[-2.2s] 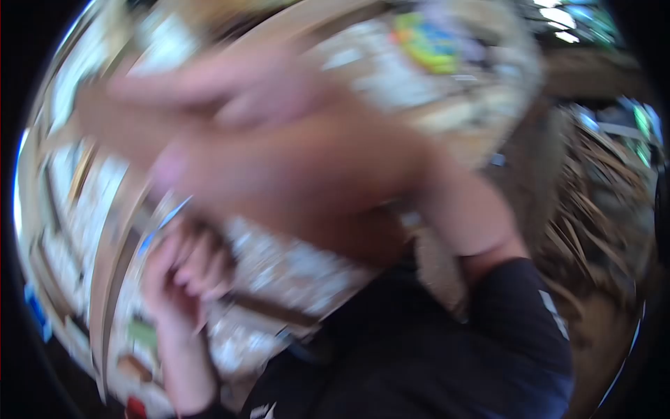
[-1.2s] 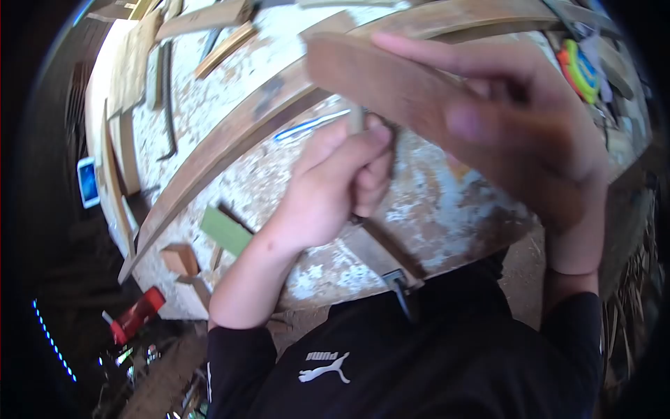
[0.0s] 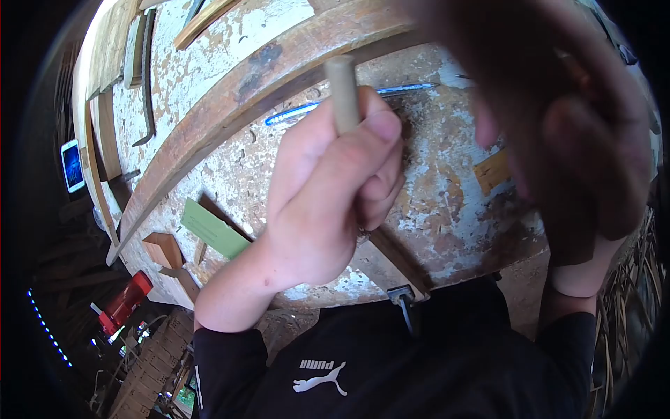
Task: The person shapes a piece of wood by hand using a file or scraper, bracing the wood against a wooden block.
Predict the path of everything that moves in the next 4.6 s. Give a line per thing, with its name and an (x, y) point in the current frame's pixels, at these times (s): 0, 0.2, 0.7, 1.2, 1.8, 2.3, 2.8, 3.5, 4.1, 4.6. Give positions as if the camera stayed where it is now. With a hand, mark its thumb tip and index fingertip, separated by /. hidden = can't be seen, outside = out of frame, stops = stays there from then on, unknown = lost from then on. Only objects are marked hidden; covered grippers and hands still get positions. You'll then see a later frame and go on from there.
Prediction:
curved brown wooden block: (529, 100) (564, 106) (568, 104) (503, 63) (476, 106) (462, 128) (517, 93) (369, 226) (156, 207) (134, 252)
chisel with pale round handle: (350, 126) (369, 124) (378, 121) (277, 129) (342, 132) (361, 122) (198, 179) (213, 216) (209, 207) (207, 214)
left hand: (380, 99)/(367, 153) (389, 103)/(386, 155) (403, 124)/(401, 161) (292, 111)/(294, 157) (362, 123)/(356, 172) (389, 129)/(370, 178) (184, 146)/(216, 198) (207, 206)/(235, 238) (212, 196)/(229, 232) (203, 202)/(225, 233)
right hand: (523, 102)/(463, 20) (527, 94)/(469, 13) (514, 50)/outside (570, 78)/outside (506, 112)/(485, 9) (558, 117)/(450, 147) (574, 39)/outside (344, 340)/(392, 38) (119, 318)/(104, 70) (138, 313)/(112, 157)

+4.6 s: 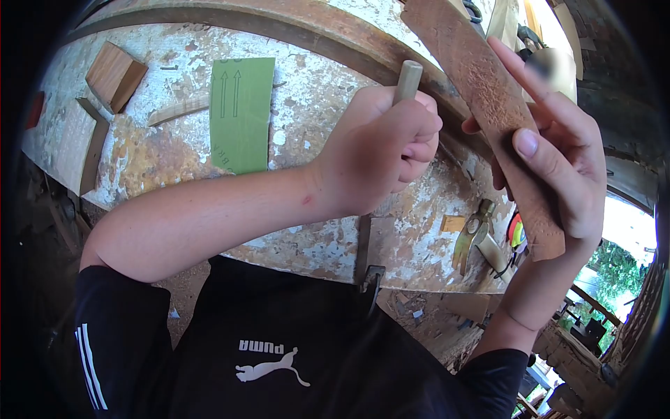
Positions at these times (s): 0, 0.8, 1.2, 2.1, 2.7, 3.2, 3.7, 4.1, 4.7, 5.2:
curved brown wooden block: (497, 117) (497, 84) (488, 78) (471, 87) (493, 81) (519, 66) (542, 72) (474, 97) (506, 120) (534, 177)
chisel with pale round handle: (401, 113) (394, 106) (392, 105) (389, 109) (405, 124) (405, 125) (406, 127) (404, 126) (407, 133) (385, 132)
left hand: (433, 116)/(397, 137) (423, 111)/(390, 132) (421, 113)/(387, 132) (427, 122)/(391, 140) (435, 135)/(402, 156) (432, 136)/(400, 157) (434, 144)/(401, 161) (434, 144)/(401, 161) (437, 146)/(401, 161) (421, 134)/(381, 157)
right hand: (508, 148)/(480, 47) (518, 96)/(475, 32) (500, 85)/(466, 34) (494, 93)/(469, 39) (501, 68)/(472, 28) (525, 55)/(503, 22) (549, 45)/outside (480, 108)/(442, 56) (536, 128)/(479, 43) (551, 234)/(517, 118)

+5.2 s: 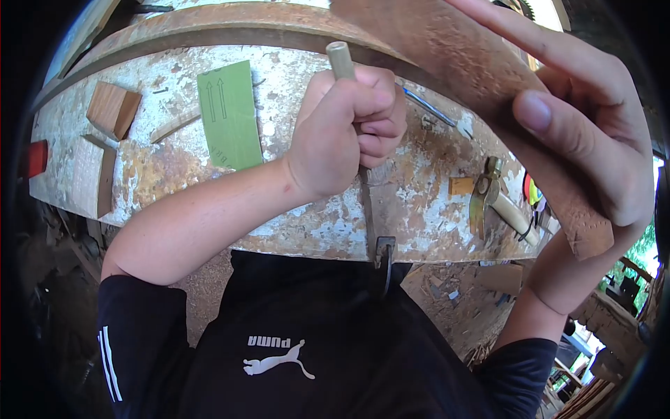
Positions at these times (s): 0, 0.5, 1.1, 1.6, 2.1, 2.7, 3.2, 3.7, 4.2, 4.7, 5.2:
curved brown wooden block: (497, 89) (588, 60) (453, 43) (534, 23) (524, 77) (435, 63) (470, 77) (469, 63) (475, 29) outside (568, 87)
chisel with pale round handle: (349, 94) (354, 92) (356, 91) (364, 100) (360, 99) (369, 106) (350, 111) (352, 114) (354, 95) (360, 101) (383, 95)
left hand: (383, 88)/(352, 119) (388, 95)/(355, 123) (390, 97)/(356, 118) (395, 113)/(363, 130) (396, 111)/(361, 132) (403, 120)/(374, 137) (379, 116)/(356, 138) (383, 104)/(356, 129) (393, 108)/(361, 127) (395, 116)/(366, 132) (417, 103)/(386, 127)
right hand: (529, 136)/(468, 45) (538, 125)/(462, 22) (516, 94)/(437, 0) (482, 92)/(414, 13) (514, 129)/(445, 27) (484, 88)/outside (535, 126)/(456, 15) (568, 95)/outside (517, 62)/outside (493, 53)/outside (589, 169)/(513, 15)

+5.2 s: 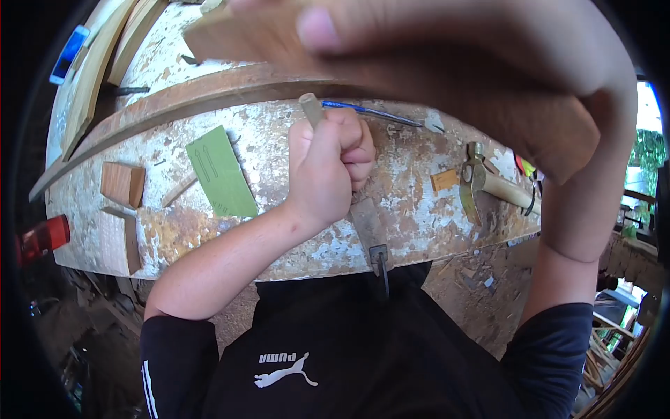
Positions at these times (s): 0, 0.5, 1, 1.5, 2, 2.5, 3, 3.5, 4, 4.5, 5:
curved brown wooden block: (419, 73) (435, 66) (472, 63) (462, 79) (467, 105) (507, 104) (494, 109) (494, 85) (485, 106) (474, 86) (450, 111)
chisel with pale round handle: (322, 130) (343, 121) (350, 119) (358, 120) (325, 132) (319, 143) (321, 140) (334, 124) (347, 118) (348, 121) (345, 126)
left hand: (353, 126)/(333, 156) (371, 127)/(350, 147) (376, 124)/(356, 146) (381, 125)/(364, 147) (359, 128)/(344, 157) (350, 132)/(334, 159) (349, 129)/(331, 156) (363, 124)/(350, 153) (374, 122)/(351, 144) (377, 124)/(352, 147) (371, 129)/(357, 159)
right hand: (453, 148)/(361, 30) (460, 138)/(372, 29) (450, 124)/(372, 37) (448, 128)/(373, 47) (455, 160)/(385, 72) (512, 174)/(444, 61) (513, 180)/(451, 68) (506, 165)/(431, 51) (492, 157)/(426, 61) (465, 154)/(395, 67) (466, 145)/(432, 55)

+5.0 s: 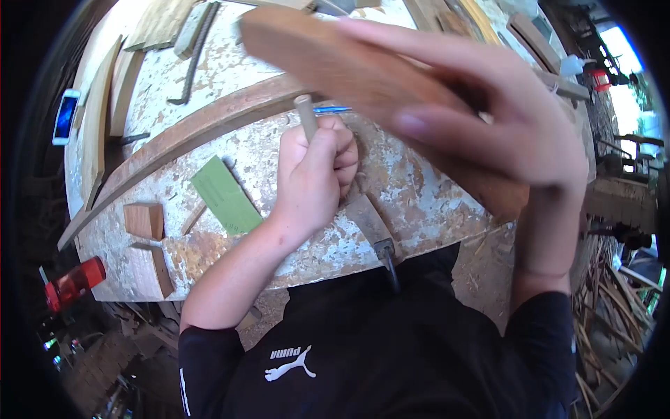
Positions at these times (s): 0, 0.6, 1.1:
curved brown wooden block: (393, 96) (440, 188) (431, 180)
chisel with pale round handle: (313, 134) (335, 235) (321, 222)
left hand: (339, 131)/(331, 163) (340, 228)/(349, 211) (332, 213)/(335, 207)
right hand: (415, 129)/(364, 43) (446, 220)/(456, 177) (446, 218)/(449, 181)

